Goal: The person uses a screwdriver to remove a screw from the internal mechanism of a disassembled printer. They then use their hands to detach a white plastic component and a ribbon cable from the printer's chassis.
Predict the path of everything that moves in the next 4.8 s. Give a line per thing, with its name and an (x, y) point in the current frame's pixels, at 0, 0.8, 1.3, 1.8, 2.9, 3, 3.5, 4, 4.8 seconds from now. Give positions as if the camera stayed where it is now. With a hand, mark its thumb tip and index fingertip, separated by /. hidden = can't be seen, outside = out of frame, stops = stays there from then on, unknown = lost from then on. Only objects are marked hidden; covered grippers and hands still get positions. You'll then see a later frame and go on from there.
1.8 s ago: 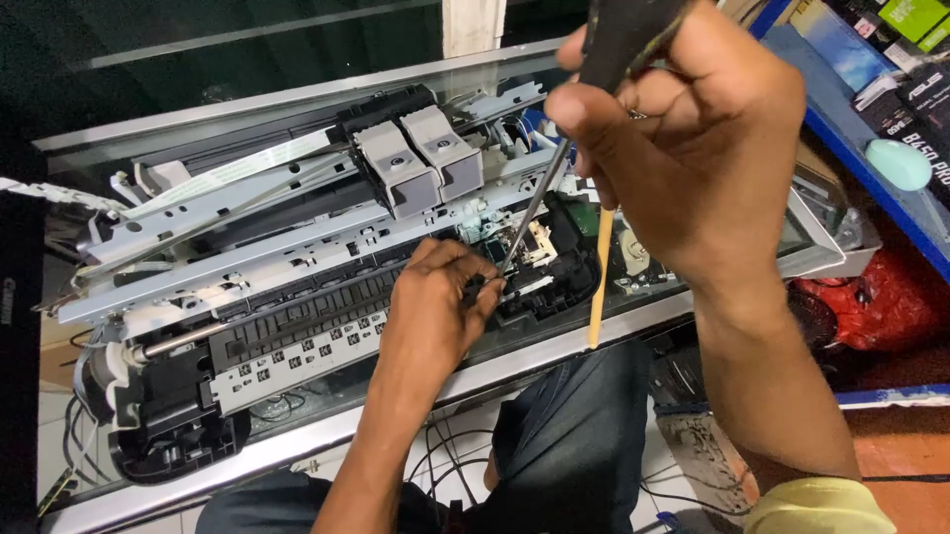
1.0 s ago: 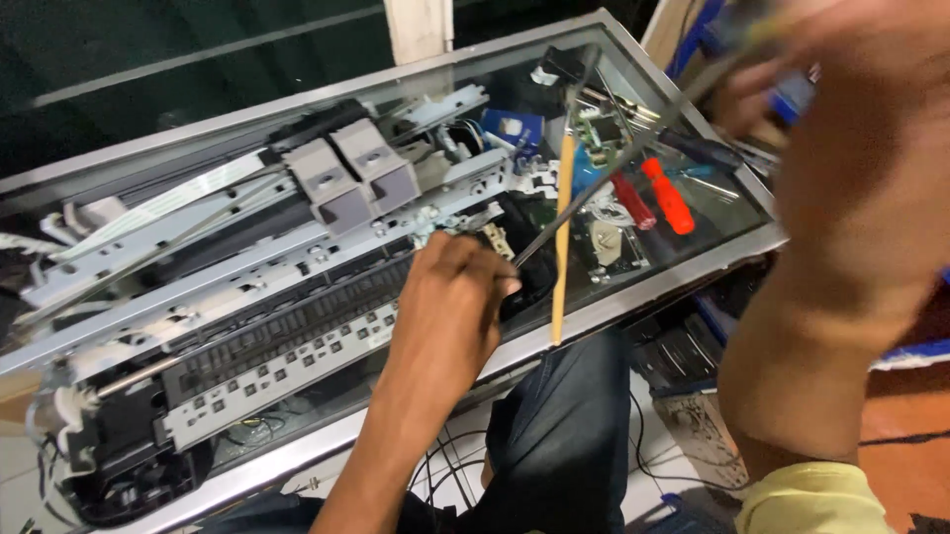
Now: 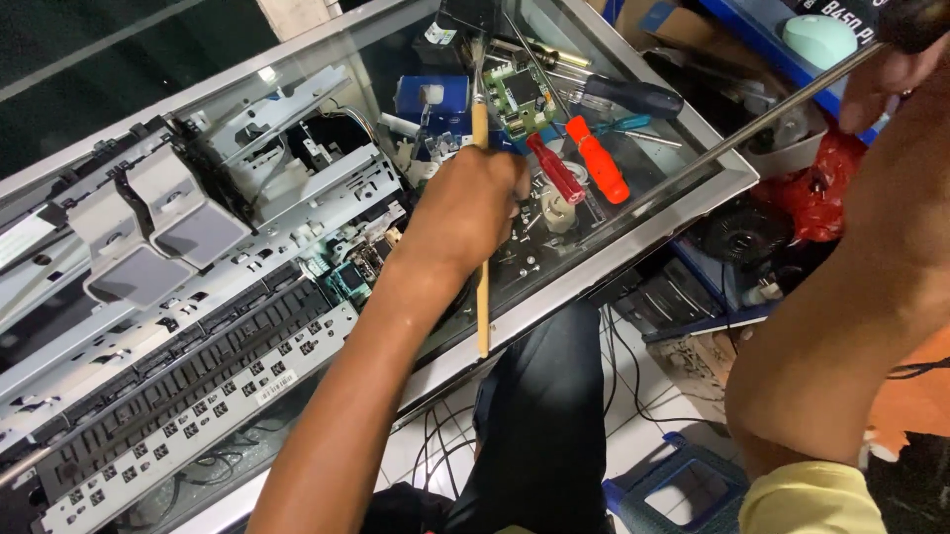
long screwdriver with black and yellow handle: (802, 95) hidden hidden (683, 109) (632, 127) (629, 126) (597, 148) (519, 150) (228, 171)
small metal screw: hidden hidden (359, 325) (320, 351) (314, 349) (308, 348) (296, 346) (305, 343) (325, 324)
left hand: (487, 212)/(512, 203) (540, 216)/(559, 210) (358, 336)/(354, 308) (318, 367)/(317, 339) (315, 365)/(307, 340) (313, 366)/(304, 342) (300, 363)/(292, 344) (306, 357)/(296, 327) (315, 332)/(323, 297)

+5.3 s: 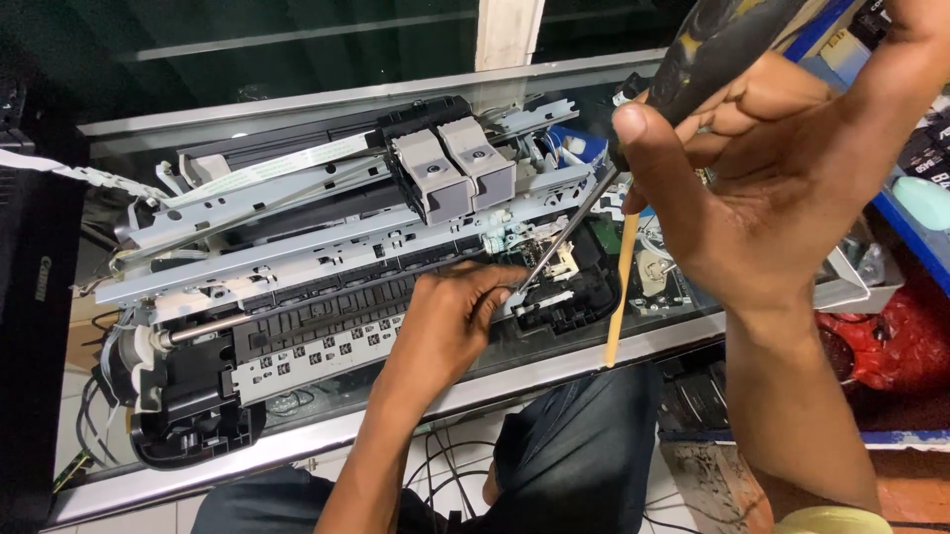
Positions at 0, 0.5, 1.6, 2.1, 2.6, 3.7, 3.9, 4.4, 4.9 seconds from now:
long screwdriver with black and yellow handle: (641, 131) (613, 139) hidden hidden (648, 138) (582, 134) (569, 134) (570, 157) (588, 140)
left hand: (502, 301)/(526, 272) (533, 284)/(546, 262) (520, 289)/(544, 284) (539, 288)/(532, 302) (500, 307)/(544, 295) (509, 295)/(542, 286) (504, 299)/(541, 287) (532, 291)/(519, 306) (537, 285)/(524, 291)
right hand: (638, 110)/(892, 35) (615, 112)/outside unknown

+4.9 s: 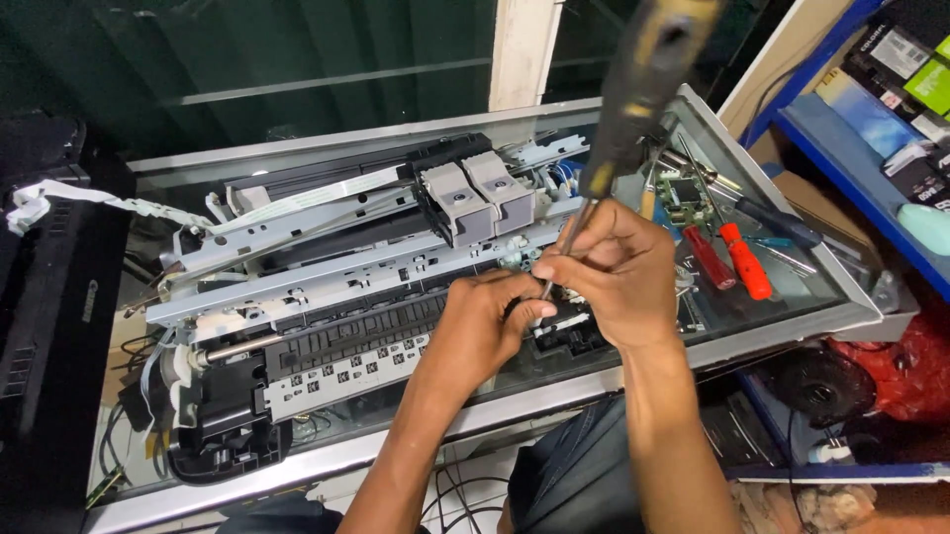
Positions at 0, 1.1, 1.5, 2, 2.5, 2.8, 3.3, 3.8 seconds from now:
long screwdriver with black and yellow handle: (601, 171) (606, 162) (590, 192) (544, 172) (575, 182) (622, 162) (708, 122) (693, 109)
right hand: (542, 262)/(575, 255) (541, 260)/(563, 227) (538, 282)/(548, 275) (527, 275)/(543, 270) (580, 219)/(540, 248) (612, 210)/(566, 236) (861, 2)/(680, 77) (820, 8)/(682, 40)

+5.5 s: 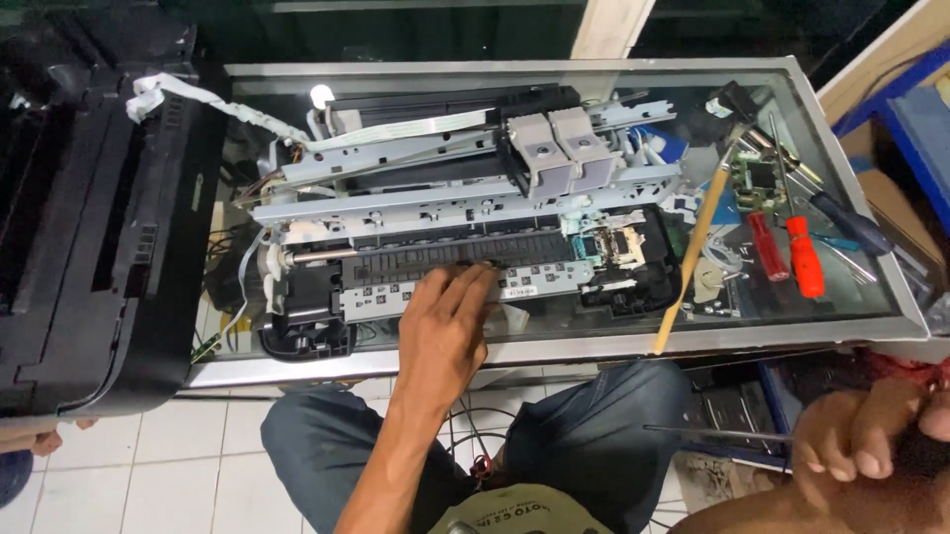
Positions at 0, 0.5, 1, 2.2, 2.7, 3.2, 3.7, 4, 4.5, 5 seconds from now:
long screwdriver with black and yellow handle: (794, 441) outside outside (839, 268) (829, 257) stops
gray cartridge carriage on metal rail: (549, 148) (549, 148) (549, 148) (549, 148) (549, 148) (549, 148) (549, 148) (552, 137) (549, 130) (533, 213)
white ribbon cable: (338, 141) (338, 141) (338, 141) (338, 141) (338, 141) (338, 141) (338, 141) (295, 124) (288, 115) (390, 156)
left hand: (459, 327)/(488, 269) (512, 306)/(495, 269) (508, 303)/(498, 276) (506, 299)/(499, 274) (504, 299)/(497, 272) (473, 263)/(460, 229) (446, 201)/(419, 85) (449, 180)/(435, 99) (429, 154)/(422, 107) (398, 201)/(399, 157)

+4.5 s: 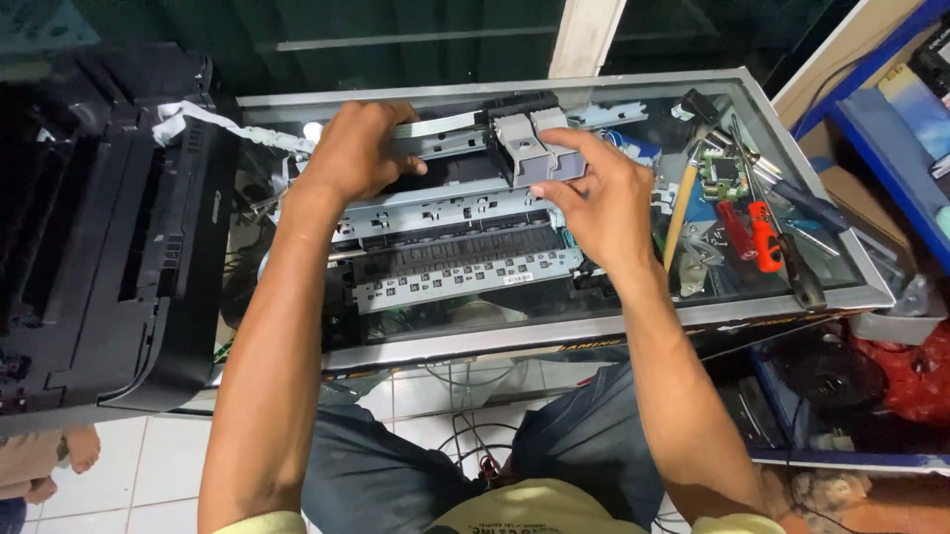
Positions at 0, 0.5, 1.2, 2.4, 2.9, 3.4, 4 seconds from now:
gray cartridge carriage on metal rail: (525, 145) (515, 215) (497, 260) (510, 258) stops
white ribbon cable: (297, 145) (387, 175) (374, 241) (341, 227) (320, 214) (314, 217) (304, 231)
left hand: (422, 173)/(413, 133) (397, 211)/(396, 173) (391, 261)/(386, 233) (313, 245)/(337, 218) (282, 232)/(306, 189) (266, 229)/(272, 205) (246, 246)/(254, 218)
right hand: (533, 187)/(545, 138) (521, 268)/(541, 233) (512, 299)/(529, 269) (532, 288)/(540, 265) (541, 287)/(539, 267) (537, 285)/(538, 264) (526, 285)/(541, 261)

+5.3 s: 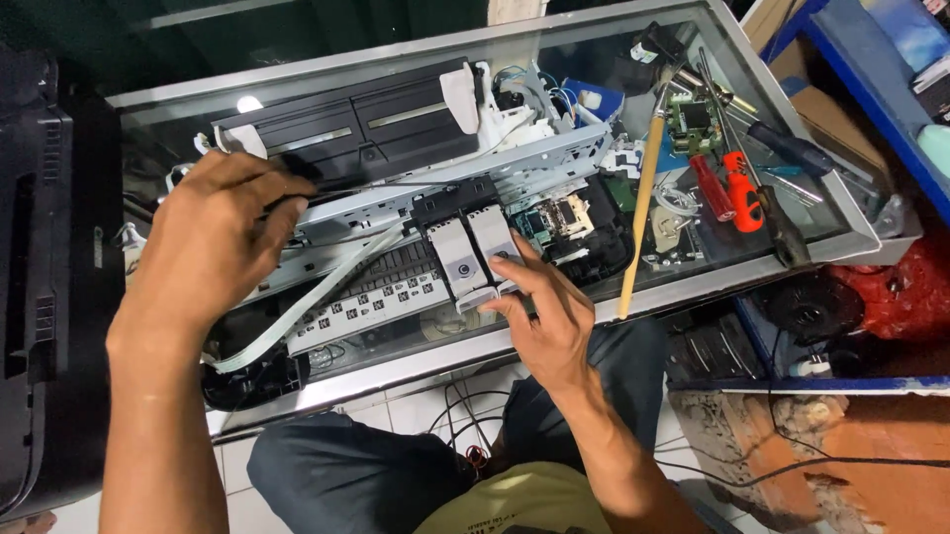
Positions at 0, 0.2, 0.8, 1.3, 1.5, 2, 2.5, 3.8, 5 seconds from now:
thin black drive belt: (327, 193) (322, 192) (309, 194) (253, 180) (226, 191) (275, 261) (282, 278) (280, 269) (280, 267)
left hand: (299, 210)/(306, 184) (296, 204)/(306, 177) (292, 219)/(286, 190) (215, 194)/(218, 181) (201, 197)/(201, 194) (244, 290)/(243, 254) (247, 287)/(236, 277) (244, 296)/(236, 267) (244, 275)/(233, 270)
right hand: (489, 284)/(501, 262) (503, 280)/(502, 262) (496, 282)/(501, 261) (497, 281)/(503, 263) (501, 280)/(504, 264) (496, 281)/(500, 264) (480, 294)/(498, 263) (477, 297)/(495, 285) (469, 293)/(491, 288)

